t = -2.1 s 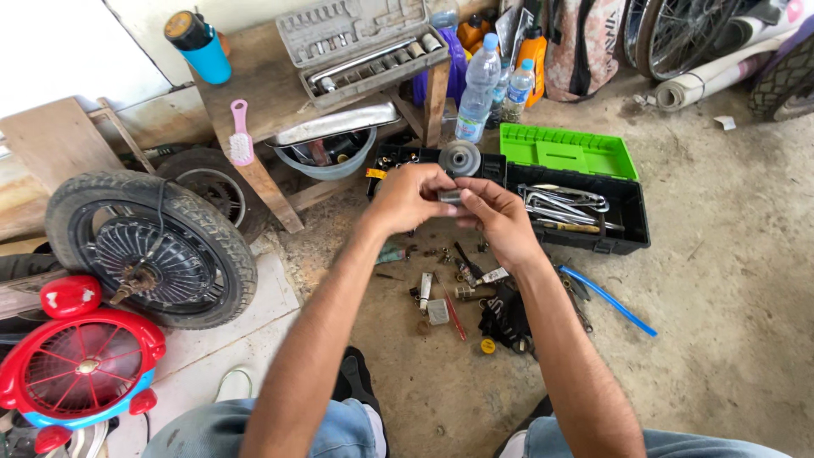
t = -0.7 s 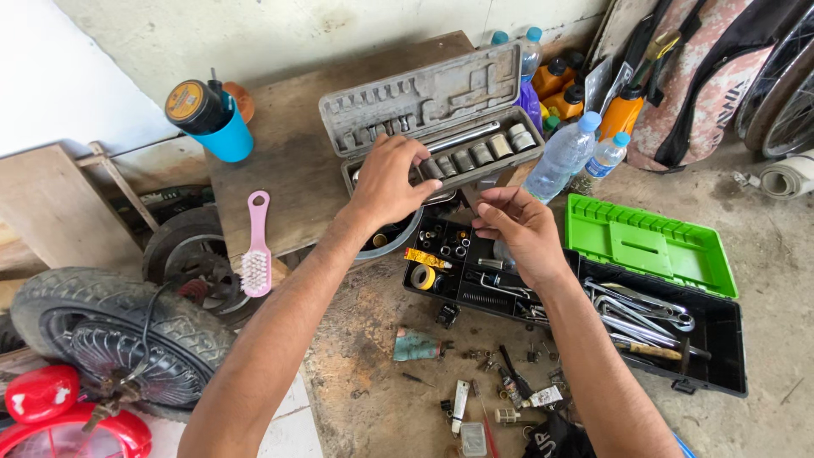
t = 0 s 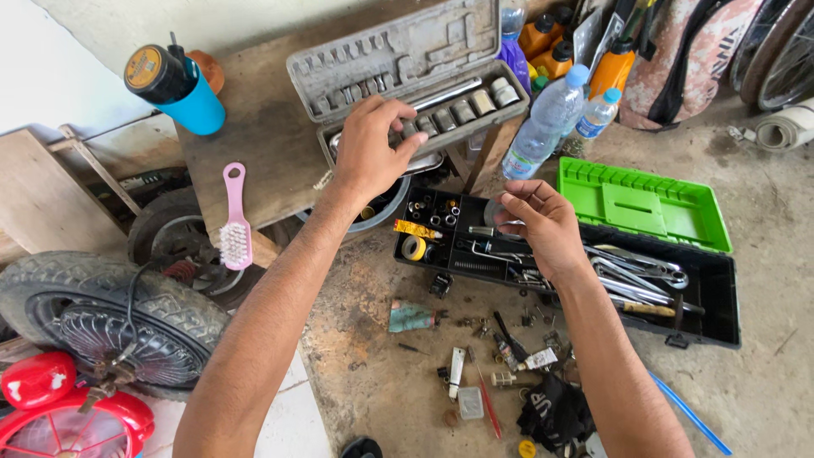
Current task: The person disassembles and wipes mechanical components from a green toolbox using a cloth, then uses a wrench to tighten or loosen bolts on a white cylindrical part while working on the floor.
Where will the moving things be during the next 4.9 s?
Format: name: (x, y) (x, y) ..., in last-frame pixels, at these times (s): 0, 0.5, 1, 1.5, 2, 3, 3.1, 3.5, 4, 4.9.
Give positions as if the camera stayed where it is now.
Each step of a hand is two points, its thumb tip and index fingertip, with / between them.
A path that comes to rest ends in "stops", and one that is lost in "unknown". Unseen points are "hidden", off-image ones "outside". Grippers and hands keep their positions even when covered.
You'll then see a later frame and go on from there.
gray metal socket: (407, 130) (415, 145) stops
small round metal nut: hidden hidden hidden hidden (485, 328) (527, 336) (539, 339) (575, 404) (577, 404) (589, 423)
red-handled toothbrush: (487, 396) (487, 396) (487, 396) (487, 396) (499, 424) (570, 351) (587, 379) (614, 438) (623, 446) outside
left hand: (421, 140)/(411, 118) (465, 187)/(463, 177) (503, 275)/(497, 268) (479, 331)/(485, 316) (482, 331)/(486, 319) (530, 341)/(532, 326) (538, 346)/(541, 329) (572, 411)/(582, 392) (577, 418)/(583, 395) (590, 434)/(599, 416)
right hand: (509, 198)/(508, 189) (526, 250)/(522, 243) (533, 311)/(532, 306) (497, 378)/(499, 369) (488, 381)/(491, 375) (578, 344)/(555, 333) (594, 365)/(572, 343) (625, 450)/(587, 444) outside/(609, 451) outside

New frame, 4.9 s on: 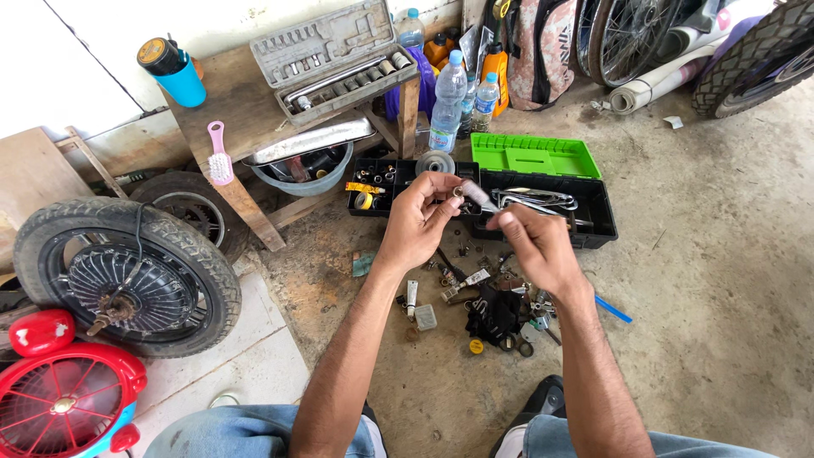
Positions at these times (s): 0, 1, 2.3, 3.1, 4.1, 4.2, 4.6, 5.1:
small round metal nut: (457, 193) (457, 195) (481, 199) (460, 192) (466, 196) (468, 198) (478, 201) (455, 185)
red-handled toothbrush: (493, 210) (489, 210) (523, 190) (492, 214) (508, 199) (530, 186) (505, 204) (492, 205)
left hand: (458, 199)/(461, 188) (461, 201)/(463, 188) (488, 214)/(487, 188) (463, 203)/(464, 180) (467, 207)/(467, 186) (469, 208)/(472, 188) (474, 209)/(478, 194) (455, 196)/(456, 183)
right hand: (503, 214)/(493, 225) (503, 213)/(499, 220) (516, 204)/(490, 216) (503, 219)/(506, 237) (520, 200)/(518, 223) (537, 192)/(523, 216) (523, 206)/(492, 242) (504, 209)/(490, 244)

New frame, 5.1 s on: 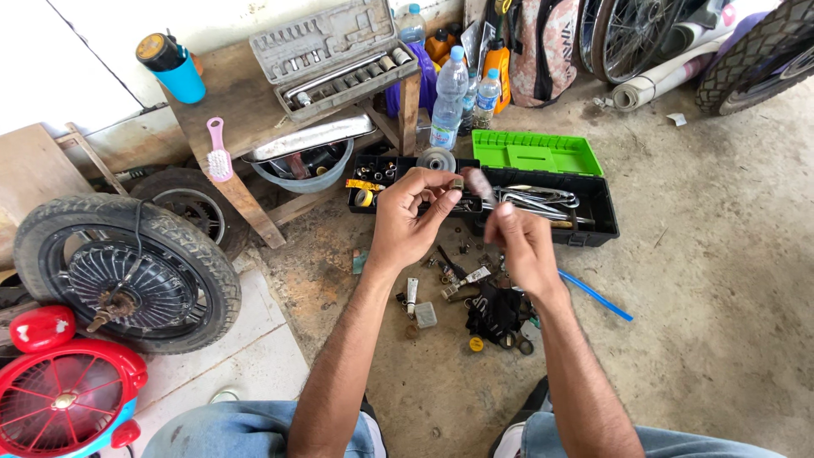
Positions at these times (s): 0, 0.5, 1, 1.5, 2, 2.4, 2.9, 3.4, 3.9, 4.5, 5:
small round metal nut: (457, 183) (440, 192) (441, 222) (440, 226) hidden hidden hidden hidden hidden (503, 224) (495, 220)
red-handled toothbrush: (493, 204) (476, 215) (441, 297) (451, 319) stops
black cloth with white lettering: (496, 310) (496, 310) (496, 310) (492, 300) (498, 316) (493, 223) (494, 254) (505, 257) (514, 284) (566, 242) (524, 270)
left hand: (457, 194)/(457, 181) (441, 199)/(444, 193) (444, 222)/(442, 220) (443, 227)/(441, 225) (455, 240)/(453, 237) (463, 221)/(460, 220) (484, 227)/(482, 223) (479, 223)/(470, 222) (470, 212)/(471, 205) (498, 235)/(500, 225) (486, 225)/(487, 218)
right hand: (506, 207)/(492, 243) (486, 226)/(474, 233) (442, 305)/(445, 303) (470, 308)/(503, 294) (502, 296)/(512, 295) (513, 228)/(506, 216) (495, 217)/(491, 220) (490, 218)/(480, 205) (491, 221)/(492, 200) (550, 197)/(547, 181) (504, 214)/(497, 204)

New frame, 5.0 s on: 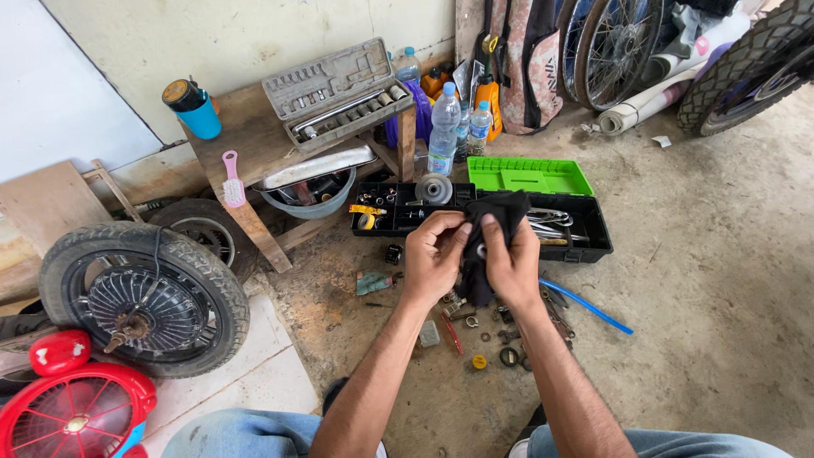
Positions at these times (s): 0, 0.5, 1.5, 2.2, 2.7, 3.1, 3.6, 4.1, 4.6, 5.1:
small round metal nut: (478, 222) (471, 220) hidden hidden hidden hidden hidden hidden (452, 215) (459, 211)
black cloth with white lettering: (490, 238) (508, 234) (475, 236) (484, 237) (505, 231) (481, 248) (485, 245) (479, 243) (499, 248) (503, 241)
left hand: (471, 228)/(471, 222) (469, 227)/(470, 214) (453, 224)/(456, 207) (464, 227)/(462, 217) (458, 220)/(462, 210) (459, 229)/(460, 214) (463, 227)/(448, 200) (453, 225)/(451, 203) (453, 218)/(448, 208) (460, 221)/(457, 207)
right hand: (486, 218)/(480, 210) (506, 216)/(500, 202) (476, 242)/(468, 216) (486, 237)/(481, 212) (501, 216)/(506, 201) (473, 246)/(467, 221) (478, 239)/(477, 215) (472, 242)/(470, 217) (499, 232)/(499, 206) (505, 224)/(503, 205)

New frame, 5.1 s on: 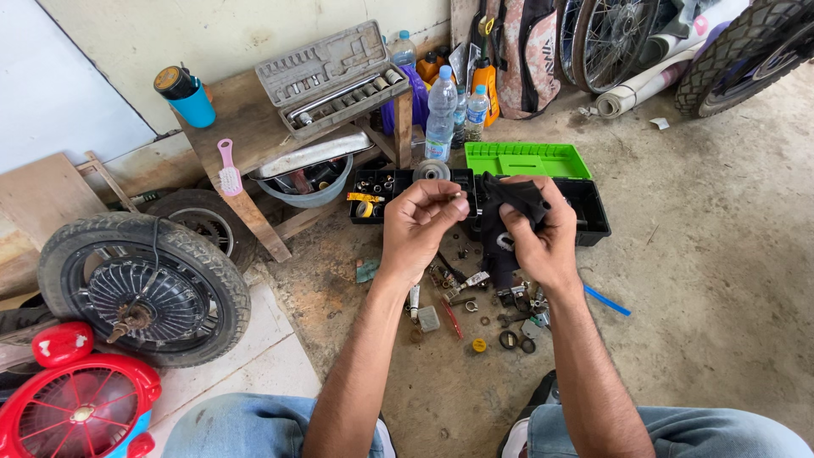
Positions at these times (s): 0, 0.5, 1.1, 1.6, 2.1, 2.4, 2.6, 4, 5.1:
small round metal nut: (462, 195) (475, 202) (490, 211) (465, 214) (446, 217) (437, 218) (416, 206) hidden hidden
black cloth with white lettering: (506, 225) (489, 229) (525, 205) (513, 219) (537, 212) (478, 229) (458, 225) (448, 200) (538, 267)
left hand: (463, 204)/(459, 190) (472, 213)/(471, 210) (487, 221)/(489, 208) (496, 225)/(492, 225) (483, 236)/(480, 226) (441, 222)/(435, 215) (420, 209)/(415, 200) (366, 191)/(362, 186) (446, 287)/(442, 279)
right hand: (508, 207)/(507, 187) (486, 206)/(485, 191) (527, 184)/(523, 175) (504, 201)/(505, 193) (544, 184)/(526, 192) (477, 207)/(470, 210) (453, 204)/(450, 206) (443, 184)/(440, 187) (538, 244)/(533, 253)

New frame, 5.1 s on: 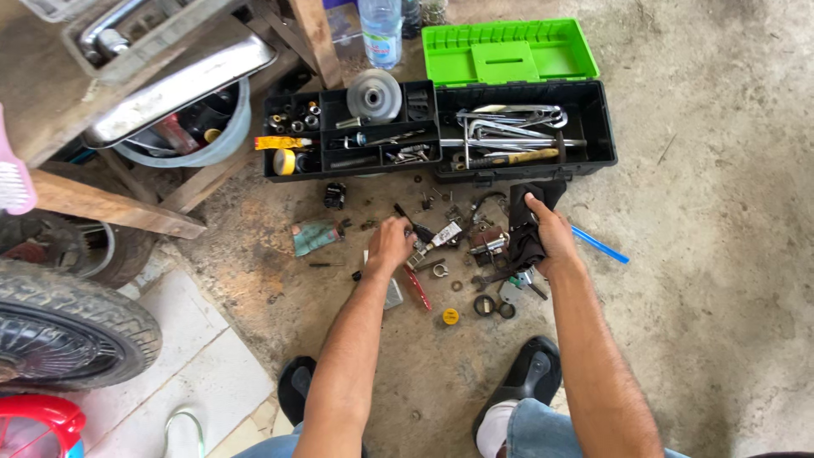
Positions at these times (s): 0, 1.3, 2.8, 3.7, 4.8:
black cloth with white lettering: (528, 224) (433, 222) (473, 285) (596, 220) (486, 266)
whitish cylindrical fuel filter: hidden (387, 198) (359, 264) (475, 319) (416, 310)
left hand: (415, 238)/(410, 227) (394, 210)/(398, 191) (351, 277)/(362, 239) (478, 327)/(485, 285) (430, 313)/(421, 266)
right hand: (529, 195)/(522, 203) (421, 207)/(430, 176) (472, 263)/(483, 219) (622, 180)/(611, 162) (485, 226)/(481, 215)

